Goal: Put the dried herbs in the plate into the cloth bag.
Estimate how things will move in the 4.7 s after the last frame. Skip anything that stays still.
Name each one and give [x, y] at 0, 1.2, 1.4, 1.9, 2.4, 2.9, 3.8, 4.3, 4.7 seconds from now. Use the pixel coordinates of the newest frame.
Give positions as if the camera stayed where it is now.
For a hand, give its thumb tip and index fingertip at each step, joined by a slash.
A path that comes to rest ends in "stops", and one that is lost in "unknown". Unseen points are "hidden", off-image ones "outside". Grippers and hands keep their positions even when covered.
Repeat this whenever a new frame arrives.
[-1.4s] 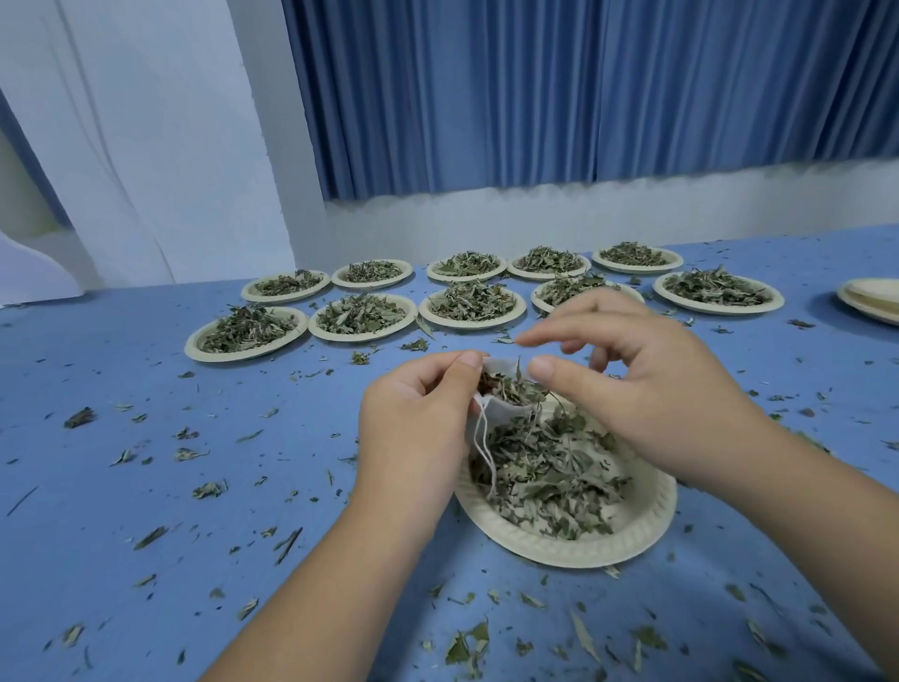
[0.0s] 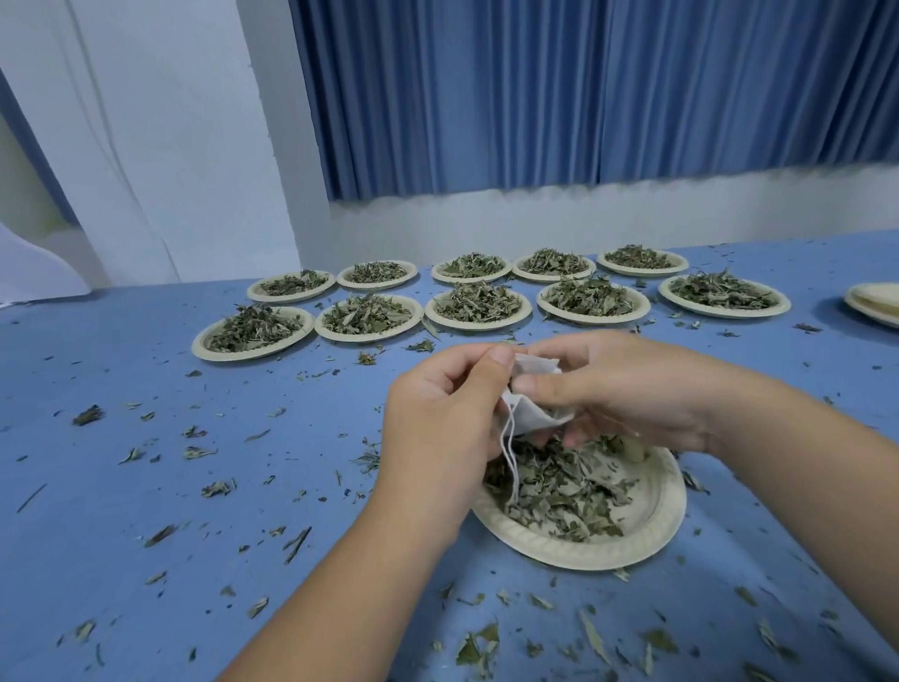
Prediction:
white cloth drawstring bag: [531, 398] [526, 399] [512, 405] [504, 391] [490, 381] [483, 385] [515, 399] [474, 431] [435, 428]
bunch of dried herbs: [559, 485] [559, 485] [559, 485] [559, 485] [559, 485] [563, 478] [618, 406] [587, 425] [582, 434]
left hand: [503, 350]/[530, 362] [506, 352]/[528, 366] [499, 351]/[526, 371] [472, 344]/[497, 363] [450, 334]/[479, 350] [448, 333]/[475, 349] [490, 354]/[508, 370] [553, 387]/[562, 404] [560, 396]/[581, 411]
right hand: [508, 397]/[492, 387] [542, 395]/[552, 378] [508, 364]/[510, 353] [505, 363]/[514, 361] [578, 530]/[515, 415] [567, 512]/[528, 468] [620, 425]/[599, 399] [574, 425]/[614, 446] [557, 419]/[559, 435]

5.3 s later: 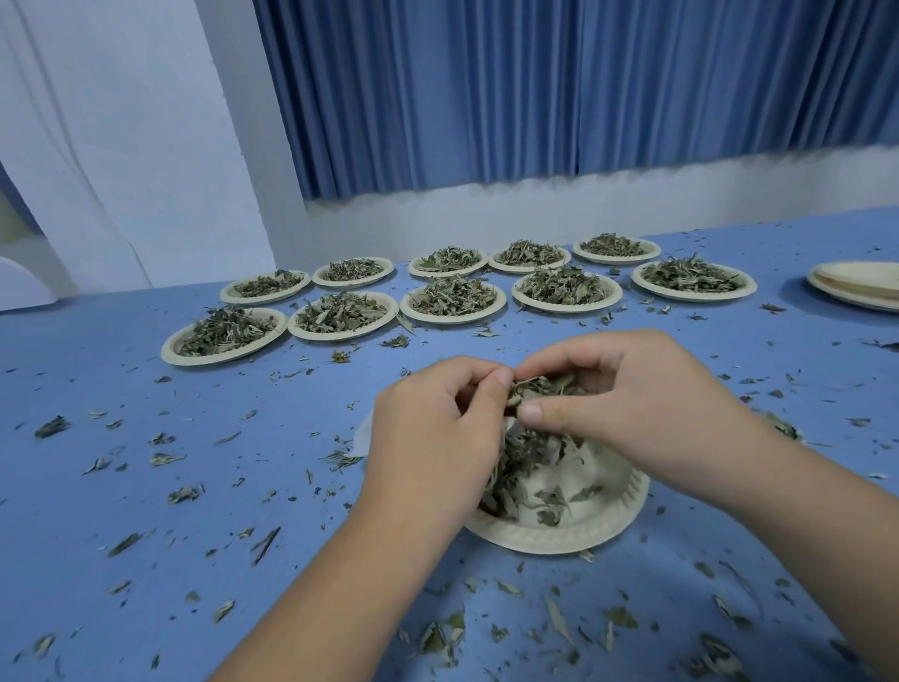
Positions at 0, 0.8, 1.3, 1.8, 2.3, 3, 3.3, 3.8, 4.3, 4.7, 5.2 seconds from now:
white cloth drawstring bag: [421, 425] [501, 415] [489, 406] [483, 405] [469, 378] [478, 367] [482, 391] [475, 378] [457, 356] [414, 354] [358, 353]
bunch of dried herbs: [539, 397] [513, 391] [488, 389] [491, 474] [491, 474] [491, 474] [491, 474] [491, 474] [491, 474] [485, 483] [480, 466]
left hand: [506, 368]/[526, 385] [499, 360]/[519, 384] [477, 353]/[499, 373] [480, 355]/[506, 373] [443, 333]/[467, 345] [451, 333]/[478, 351] [469, 346]/[486, 369] [447, 334]/[477, 352] [413, 319]/[441, 333] [364, 303]/[381, 317] [306, 302]/[336, 311]
right hand: [507, 417]/[504, 378] [505, 390]/[523, 368] [495, 382]/[485, 361] [469, 385]/[467, 380] [485, 405]/[496, 360] [457, 377]/[454, 358] [475, 382]/[453, 396] [461, 378]/[466, 367] [432, 453]/[457, 441] [454, 440]/[459, 451] [436, 497]/[431, 416]

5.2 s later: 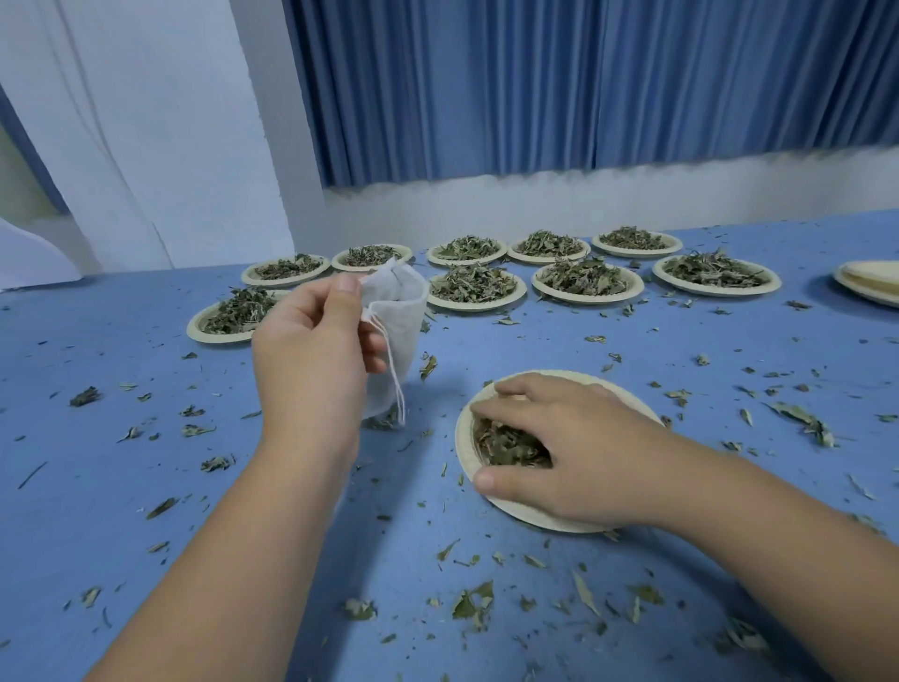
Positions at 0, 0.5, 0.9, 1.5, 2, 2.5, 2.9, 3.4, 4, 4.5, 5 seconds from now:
white cloth drawstring bag: [392, 330] [437, 355] [439, 349] [462, 376] [458, 377] [476, 376] [451, 372] [438, 368] [436, 370] [458, 375] [496, 372]
bunch of dried herbs: [513, 443] [520, 457] [530, 455] [536, 447] [526, 469] [544, 441] [547, 388] [545, 392] [538, 387] [531, 384] [572, 466]
left hand: [343, 279]/[373, 288] [396, 325]/[419, 338] [403, 343]/[419, 333] [491, 386]/[464, 379] [470, 365]/[451, 411] [463, 353]/[446, 403] [498, 362]/[469, 414] [516, 368]/[487, 419] [504, 354]/[488, 417] [501, 346]/[492, 403] [474, 331]/[492, 395]
right hand: [466, 472]/[458, 397] [492, 465]/[458, 436] [500, 475]/[470, 428] [494, 462]/[494, 422] [512, 487]/[476, 461] [514, 444]/[494, 440] [517, 389]/[506, 385] [507, 414]/[518, 379] [516, 400]/[520, 392] [517, 378]/[506, 380] [525, 380]/[520, 351]

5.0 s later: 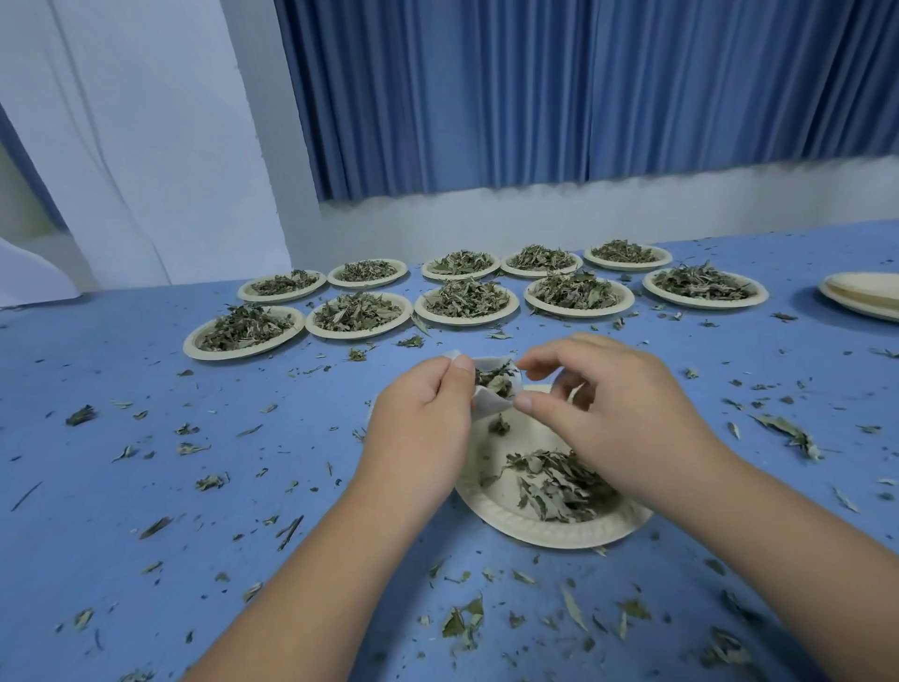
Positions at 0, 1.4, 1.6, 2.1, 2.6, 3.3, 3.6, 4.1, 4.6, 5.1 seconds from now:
white cloth drawstring bag: [485, 389] [464, 373] [459, 365] [474, 372] [475, 372] [490, 383] [459, 381] [458, 385] [451, 386] [449, 385]
bunch of dried herbs: [559, 484] [559, 484] [559, 484] [556, 474] [535, 484] [587, 396] [550, 396] [548, 406] [541, 394] [539, 409]
left hand: [463, 349]/[481, 412] [440, 341]/[459, 379] [427, 335]/[434, 391] [443, 343]/[434, 396] [442, 347]/[434, 398] [469, 361]/[451, 415] [516, 375]/[485, 425] [544, 395]/[510, 438] [524, 379]/[499, 432] [517, 378]/[495, 433]
right hand: [513, 396]/[507, 368] [447, 367]/[471, 368] [515, 351]/[517, 364] [519, 506]/[525, 449] [521, 497]/[516, 480] [551, 410]/[553, 412] [539, 395]/[547, 414] [552, 393]/[549, 407] [527, 388]/[524, 405] [520, 389]/[520, 388]

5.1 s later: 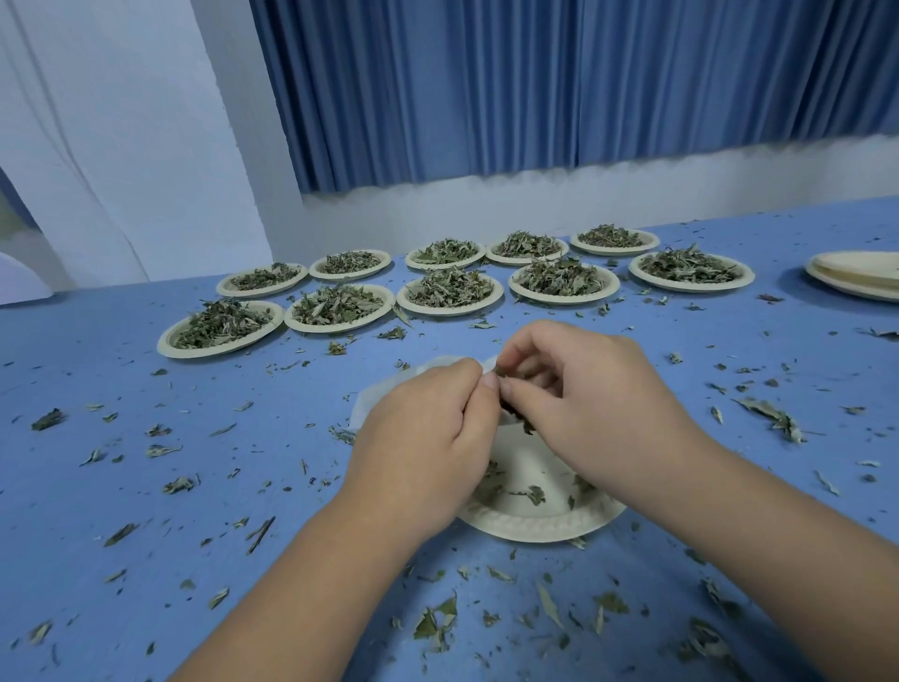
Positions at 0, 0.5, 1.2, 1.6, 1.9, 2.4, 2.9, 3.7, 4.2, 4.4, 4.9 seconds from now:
white cloth drawstring bag: [419, 378] [424, 378] [478, 390] [481, 391] [420, 378] [435, 375] [483, 375] [488, 378] [484, 378] [475, 377] [465, 356]
bunch of dried herbs: [511, 401] [516, 401] [496, 378] [495, 377] [510, 391] [511, 372] [500, 365] [490, 365] [481, 361] [466, 357] [449, 340]
left hand: [490, 369]/[468, 427] [500, 380]/[472, 432] [462, 351]/[463, 402] [468, 359]/[464, 405] [487, 370]/[478, 423] [496, 375]/[501, 428] [484, 356]/[471, 418] [469, 350]/[467, 403] [468, 348]/[471, 396] [452, 346]/[468, 392] [442, 341]/[450, 383]
right hand: [494, 380]/[494, 379] [502, 375]/[498, 370] [499, 445]/[460, 355] [506, 401]/[488, 368] [500, 403]/[483, 396] [490, 394]/[505, 363] [490, 377]/[514, 361] [513, 363]/[505, 350] [483, 362]/[493, 350] [473, 367]/[475, 361] [448, 365]/[444, 336]

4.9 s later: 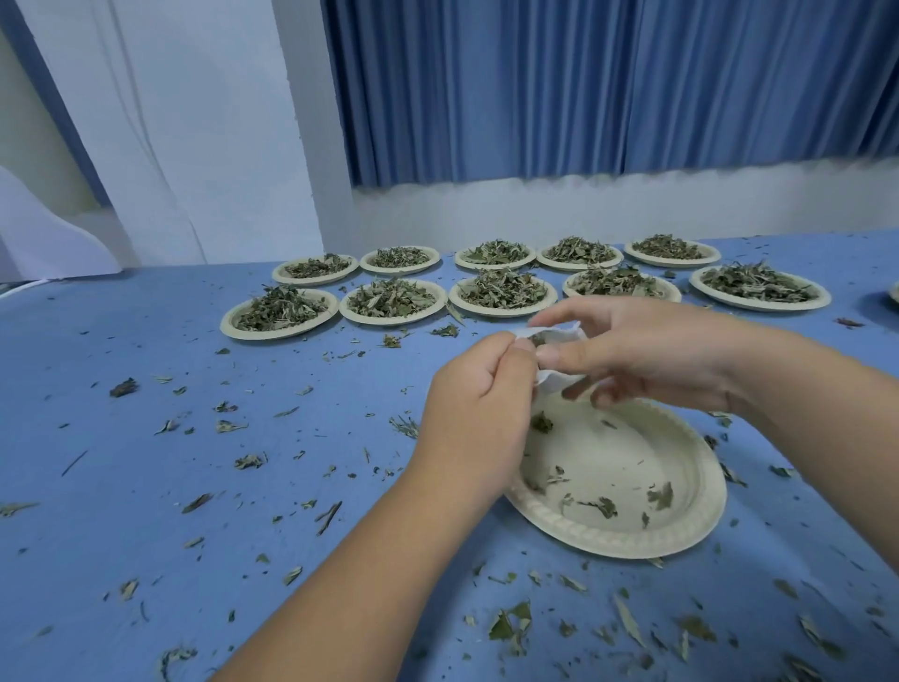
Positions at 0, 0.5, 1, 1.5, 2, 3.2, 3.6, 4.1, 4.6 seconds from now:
white cloth drawstring bag: [548, 359] [534, 364] [500, 349] [508, 353] [519, 362] [519, 366] [518, 364] [522, 368] [524, 371]
bunch of dried herbs: [541, 342] [527, 344] [514, 346] [503, 348] [512, 358] [514, 361] [512, 361] [517, 364] [519, 367]
left hand: [530, 342]/[531, 385] [527, 350]/[522, 401] [461, 330]/[492, 375] [466, 332]/[472, 375] [479, 339]/[491, 389] [480, 342]/[478, 388] [478, 341]/[481, 392] [482, 345]/[489, 394] [485, 347]/[494, 398]
right hand: [535, 367]/[519, 337] [533, 363]/[518, 371] [558, 402]/[530, 397] [635, 433]/[605, 454] [619, 481]/[597, 500] [615, 443]/[554, 475] [615, 465]/[556, 492] [580, 525]/[521, 508] [562, 503]/[537, 523]

